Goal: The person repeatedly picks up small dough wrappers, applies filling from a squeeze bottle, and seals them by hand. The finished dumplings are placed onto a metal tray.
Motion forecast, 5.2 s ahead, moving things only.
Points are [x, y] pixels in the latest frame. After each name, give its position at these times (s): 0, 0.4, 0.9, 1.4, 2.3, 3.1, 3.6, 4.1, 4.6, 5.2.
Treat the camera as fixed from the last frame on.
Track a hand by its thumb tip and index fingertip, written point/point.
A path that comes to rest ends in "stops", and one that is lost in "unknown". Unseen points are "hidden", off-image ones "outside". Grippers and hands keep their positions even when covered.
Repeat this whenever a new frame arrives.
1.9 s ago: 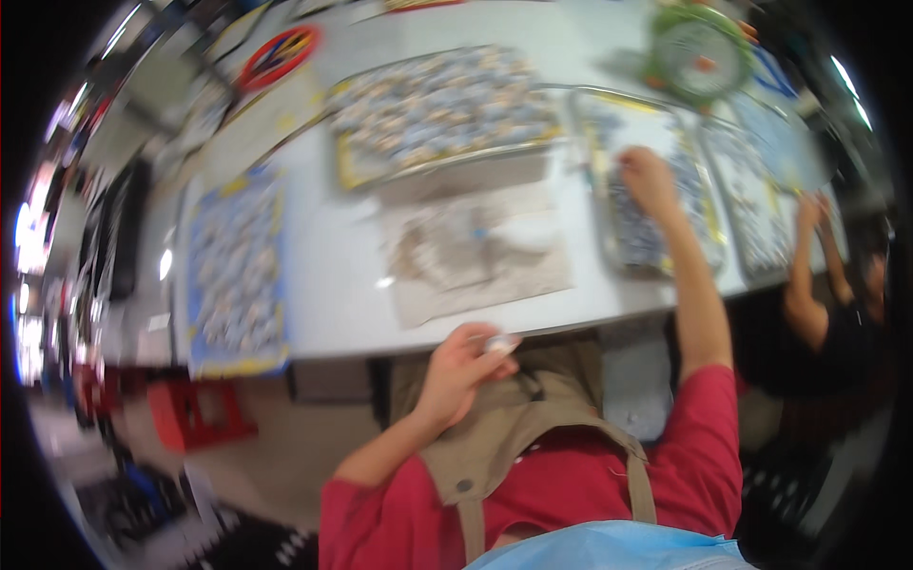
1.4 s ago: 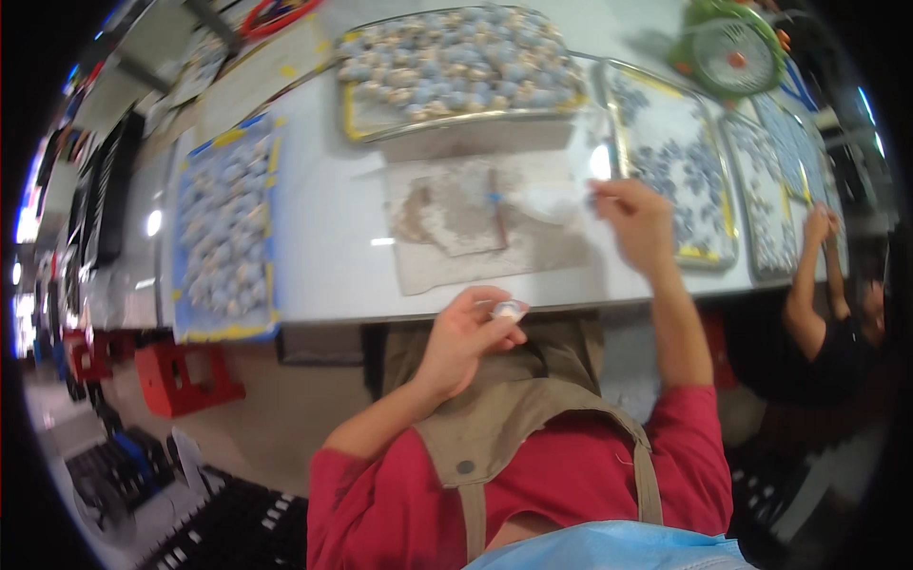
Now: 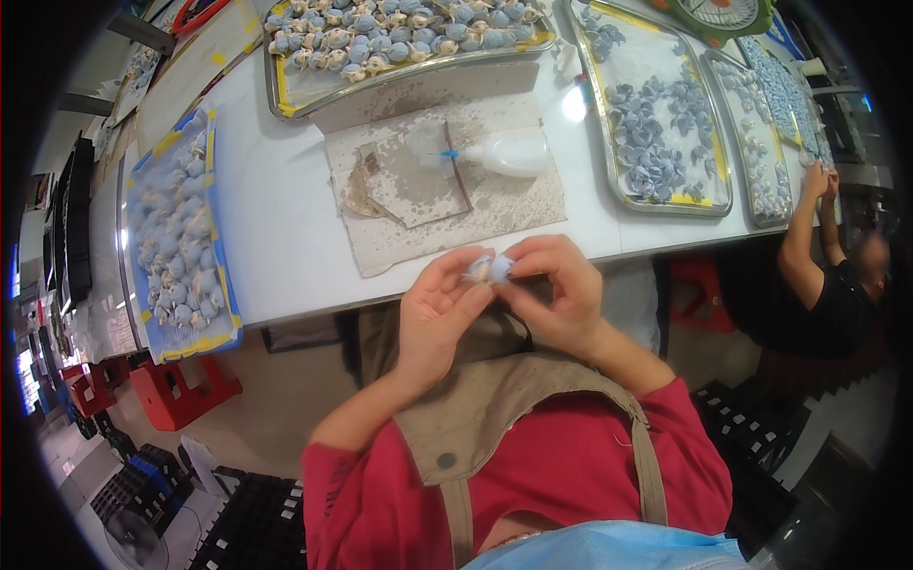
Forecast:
white squeeze bottle with blue nozzle: [508, 154] [508, 154] [508, 154] [508, 154] [508, 154] [508, 154] [504, 159] [545, 201] [560, 266] [557, 292]
small blue and cream dumpling-like piece: [478, 269] [477, 280] [476, 286] [490, 304] [472, 323] hidden hidden hidden hidden hidden
small blue and cream dumpling-like piece: hidden hidden hidden hidden hidden hidden [276, 67] [451, 287] stops
small pale blue wrapper shell: [499, 268] [484, 280] [482, 286] [492, 304] [475, 323] hidden hidden hidden hidden hidden
left hand: [486, 293]/[480, 252] [489, 302]/[479, 254] [486, 304]/[479, 269] [490, 323]/[487, 279] [481, 337]/[489, 310] [254, 120]/[252, 103] [283, 72]/[275, 58] [453, 289]/[455, 265] [466, 302]/[463, 268] [465, 308]/[457, 270]
right hand: [508, 286]/[516, 267] [505, 298]/[506, 280] [508, 308]/[505, 292] [499, 323]/[475, 271] [494, 335]/[469, 294] [531, 157]/[530, 132] [514, 165]/[521, 129] [537, 217]/[552, 191] [556, 281]/[571, 243] [540, 304]/[567, 265]

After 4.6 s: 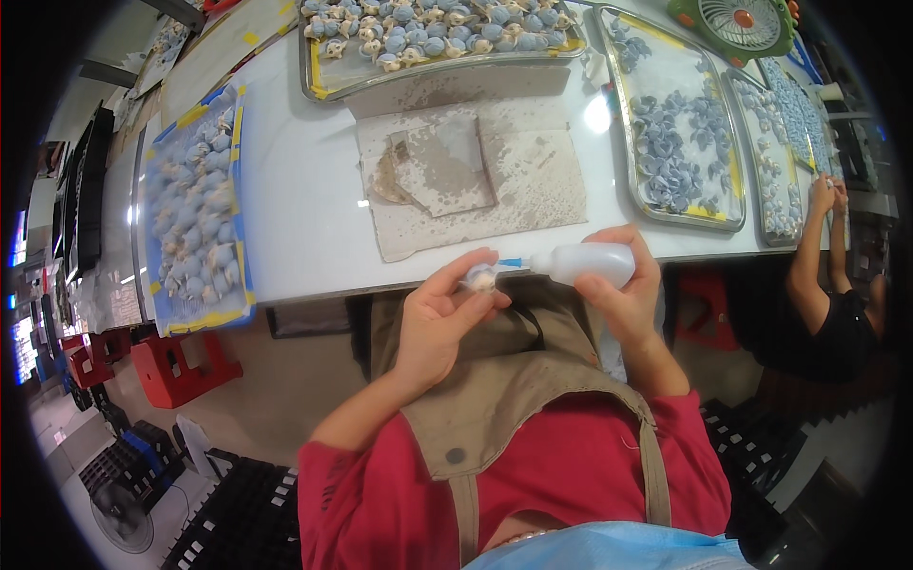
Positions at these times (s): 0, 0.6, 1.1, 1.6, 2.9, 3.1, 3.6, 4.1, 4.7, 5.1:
white squeeze bottle with blue nozzle: [582, 264] [578, 288] [576, 281] [576, 276] [537, 138] stops
small blue and cream dumpling-like piece: [481, 278] [478, 282] [472, 281] [472, 281] [481, 264] [487, 254] [481, 270] [484, 281] [487, 282] [498, 303]
small pale blue wrapper shell: hidden hidden hidden hidden [619, 105] [519, 258] [489, 271] [488, 281] [490, 282] [500, 303]
left hand: [487, 294]/[484, 261] [484, 300]/[479, 262] [478, 297]/[471, 261] [473, 291]/[467, 260] [495, 286]/[483, 237] [499, 280]/[484, 229] [484, 288]/[478, 244] [494, 294]/[490, 253] [492, 293]/[492, 260] [506, 332]/[504, 281]
right hand: [577, 278]/[593, 243] [560, 299]/[588, 263] [556, 292]/[586, 262] [557, 282]/[584, 256] [638, 122]/[633, 101] [544, 257]/[531, 234] [502, 282]/[506, 259] [514, 295]/[516, 284] [507, 292]/[519, 278] [507, 325]/[475, 267]

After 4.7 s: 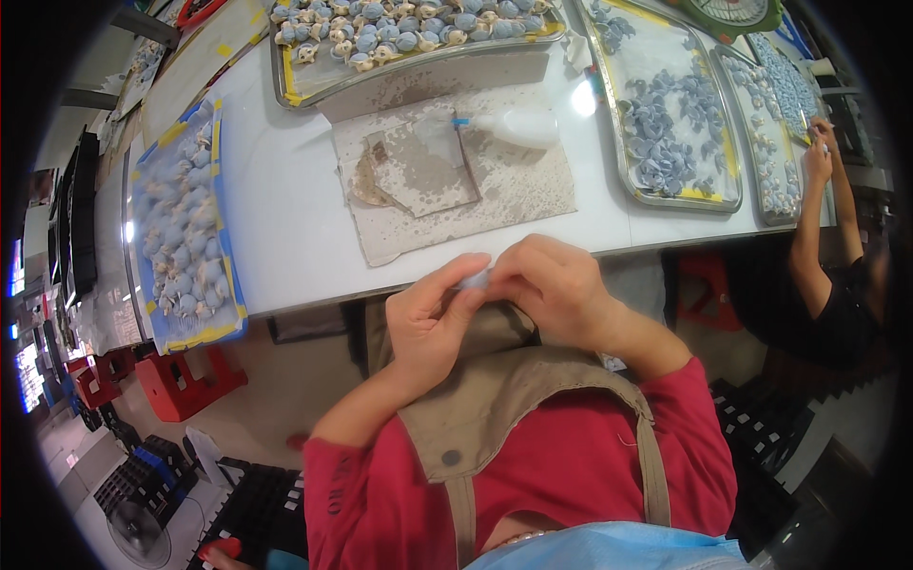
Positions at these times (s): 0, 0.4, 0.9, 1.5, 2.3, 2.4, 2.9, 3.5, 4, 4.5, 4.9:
white squeeze bottle with blue nozzle: [518, 128] [518, 128] [518, 128] [518, 128] [518, 128] [518, 128] [518, 128] [523, 143] [580, 272] [562, 295] [569, 285]
small blue and cream dumpling-like piece: [474, 281] [485, 303] [494, 316] [490, 316] hidden hidden hidden hidden hidden hidden hidden
small blue and cream dumpling-like piece: hidden hidden hidden hidden hidden hidden hidden [442, 265] [472, 283] stops
small pale blue wrapper shell: [476, 281] [487, 303] [495, 316] [491, 316] hidden hidden hidden hidden hidden hidden hidden
left hand: [480, 291]/[478, 257] [495, 332]/[490, 279] [507, 333]/[507, 293] [500, 338]/[505, 294] [280, 260]/[260, 240] [205, 267]/[188, 258] [312, 54]/[309, 36] [423, 265]/[426, 234] [483, 303]/[473, 260] [480, 304]/[469, 264] [476, 301]/[466, 263]
right hand: [495, 290]/[506, 275] [495, 325]/[459, 267] [500, 329]/[469, 288] [494, 328]/[464, 285] [511, 249]/[491, 208] [532, 217]/[519, 186] [559, 161]/[555, 146] [525, 163]/[540, 133] [571, 283]/[590, 248] [539, 308]/[576, 269] [545, 299]/[578, 265]

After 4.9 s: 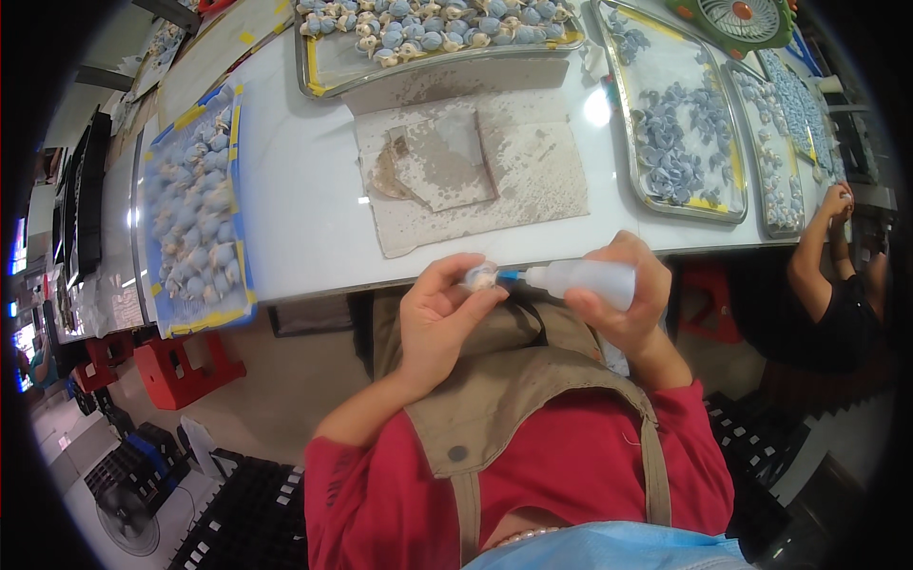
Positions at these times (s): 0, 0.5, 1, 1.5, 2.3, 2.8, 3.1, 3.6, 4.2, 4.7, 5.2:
white squeeze bottle with blue nozzle: [583, 281] [580, 274] [529, 158] [528, 139] stops
small blue and cream dumpling-like piece: [481, 276] [478, 274] [481, 286] [504, 275] [495, 276] [496, 284] [516, 296] [516, 318] [504, 306] [517, 301] [379, 271]
small pale blue wrapper shell: hidden hidden hidden hidden [500, 278] [500, 284] [517, 297] [518, 319] [506, 307] [519, 301] [380, 270]
left hand: [490, 296]/[481, 259] [484, 289]/[476, 255] [466, 295]/[484, 258] [502, 289]/[506, 253] [505, 296]/[498, 246] [502, 299]/[503, 264] [513, 318]/[518, 273] [521, 338]/[528, 300] [495, 328]/[507, 289] [502, 324]/[519, 283] [380, 282]/[363, 252]
right hand: [559, 295]/[591, 264] [559, 285]/[588, 258] [553, 149]/[556, 144] [655, 91]/[666, 92] [519, 294]/[522, 278] [526, 302]/[524, 285] [521, 313]/[508, 258] [523, 343]/[501, 285] [518, 321]/[488, 272] [536, 314]/[500, 264] [508, 285]/[484, 246]

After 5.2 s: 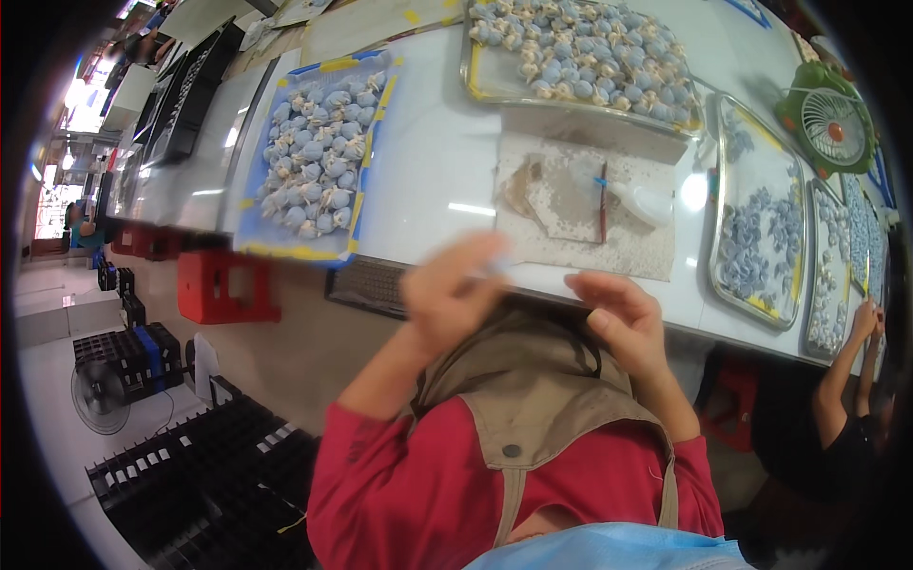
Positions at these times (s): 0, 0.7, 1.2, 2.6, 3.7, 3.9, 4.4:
white squeeze bottle with blue nozzle: [636, 204] [636, 204] [639, 205] [656, 331] [641, 211] [645, 204] [645, 204]
small blue and cream dumpling-like piece: hidden hidden [525, 220] [571, 305] [562, 294] [574, 298] [577, 294]
left hand: [490, 276]/[486, 246] [524, 68]/[527, 57] [534, 222]/[536, 197] [573, 324]/[573, 288] [566, 306]/[567, 277] [573, 310]/[576, 279] [578, 308]/[579, 274]
right hand: [595, 316]/[586, 278] [653, 280]/[649, 265] [648, 224]/[664, 196] [638, 334]/[666, 317] [682, 222]/[686, 213] [761, 219]/[763, 214] [756, 193]/[763, 187]

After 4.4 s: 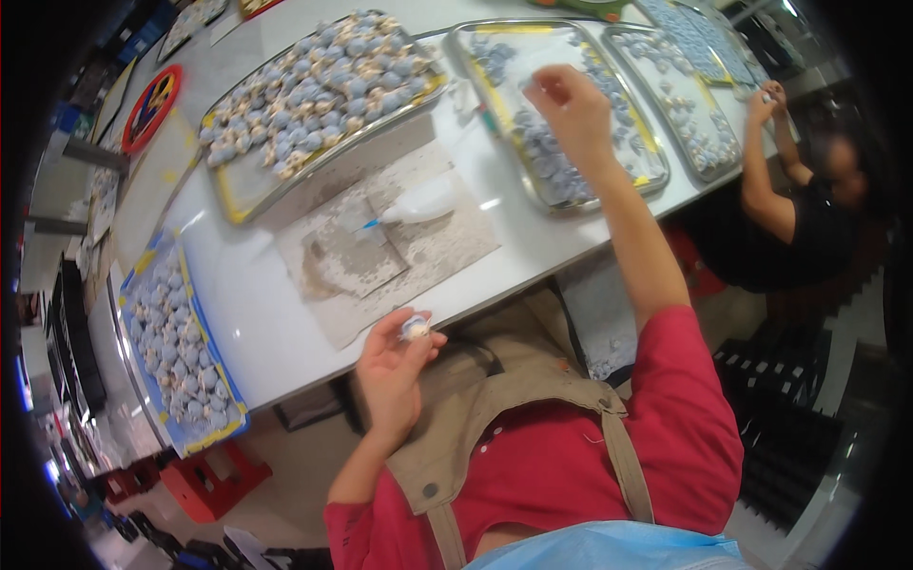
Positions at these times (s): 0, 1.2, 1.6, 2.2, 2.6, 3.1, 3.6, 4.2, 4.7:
small blue and cream dumpling-like piece: [415, 329] [426, 339] [443, 353] [439, 360] [433, 358] [428, 365] [394, 359] hidden hidden
small pale blue wrapper shell: [528, 85] [429, 338] [444, 353] [440, 360] [434, 358] [428, 365] [396, 358] hidden hidden
left hand: [424, 342]/[407, 311] [439, 354]/[425, 319] [448, 371]/[438, 336] [443, 376]/[437, 346] [438, 379]/[424, 344] [416, 392]/[406, 352] [385, 369]/[367, 344] [159, 363]/[149, 359] [223, 157]/[219, 136]
right hand: [530, 98]/[535, 86] [457, 343]/[446, 331] [455, 369]/[421, 330] [450, 370]/[415, 339] [451, 365]/[406, 337] [448, 371]/[409, 351] [439, 358]/[407, 329] [458, 261]/[445, 250] [476, 237]/[465, 225]

